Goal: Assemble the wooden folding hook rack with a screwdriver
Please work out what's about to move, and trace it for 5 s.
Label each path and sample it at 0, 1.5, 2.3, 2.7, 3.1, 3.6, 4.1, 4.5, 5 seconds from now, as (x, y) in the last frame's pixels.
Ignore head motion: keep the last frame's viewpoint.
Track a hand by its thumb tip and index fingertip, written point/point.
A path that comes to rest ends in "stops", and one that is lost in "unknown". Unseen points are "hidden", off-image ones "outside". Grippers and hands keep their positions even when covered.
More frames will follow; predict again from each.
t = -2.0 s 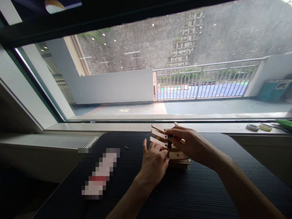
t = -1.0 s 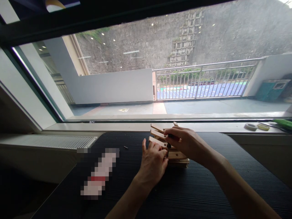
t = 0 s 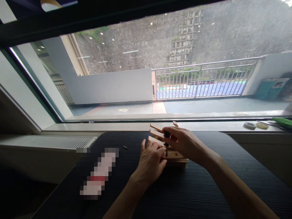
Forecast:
right hand: (165, 138)/(161, 133) (165, 140)/(164, 135) (165, 140)/(165, 136) (168, 140)/(162, 135) (165, 140)/(167, 139) (166, 139)/(165, 136) (167, 138)/(164, 135) (166, 140)/(162, 138) (166, 138)/(165, 136)

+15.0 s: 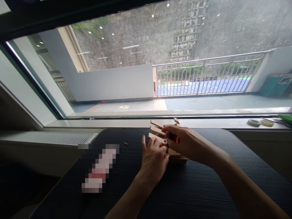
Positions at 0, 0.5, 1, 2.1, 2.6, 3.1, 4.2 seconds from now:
wooden folding hook rack: (171, 150) (170, 149) (170, 150) (170, 150) (167, 142) (163, 140) (164, 141)
red and black screwdriver: (170, 140) (169, 138) (170, 137) (170, 137) hidden hidden (164, 146)
left hand: (169, 155)/(168, 152) (169, 155)/(168, 152) (169, 154)/(168, 152) (169, 155)/(169, 152) (164, 151)/(167, 145) (149, 133)/(150, 136) (155, 158)/(159, 152)

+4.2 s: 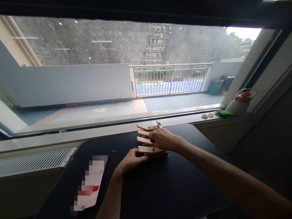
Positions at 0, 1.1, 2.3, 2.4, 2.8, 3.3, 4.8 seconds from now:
wooden folding hook rack: (152, 142) (150, 145) (132, 153) (131, 152) (116, 137) (106, 134) (111, 138)
red and black screwdriver: (153, 147) (148, 143) (128, 173) (127, 172) (107, 154) (101, 151) (109, 152)
left hand: (147, 158)/(149, 152) (142, 146)/(138, 136) (117, 163)/(120, 146) (117, 160)/(120, 146) (99, 148)/(100, 139) (92, 144)/(92, 138) (99, 148)/(98, 140)
right hand: (155, 142)/(153, 143) (149, 141)/(149, 142) (134, 177)/(127, 171) (133, 175)/(125, 169) (114, 156)/(108, 155) (106, 152)/(100, 150) (115, 153)/(108, 150)

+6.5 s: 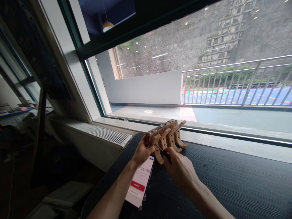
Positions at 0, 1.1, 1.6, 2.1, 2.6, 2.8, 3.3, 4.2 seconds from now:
right hand: (166, 156)/(165, 154) (170, 150)/(167, 152) (170, 155)/(170, 159) (169, 155)/(168, 158) (168, 155)/(167, 154) (168, 155)/(167, 153) (171, 157)/(168, 158) (171, 158)/(167, 156)

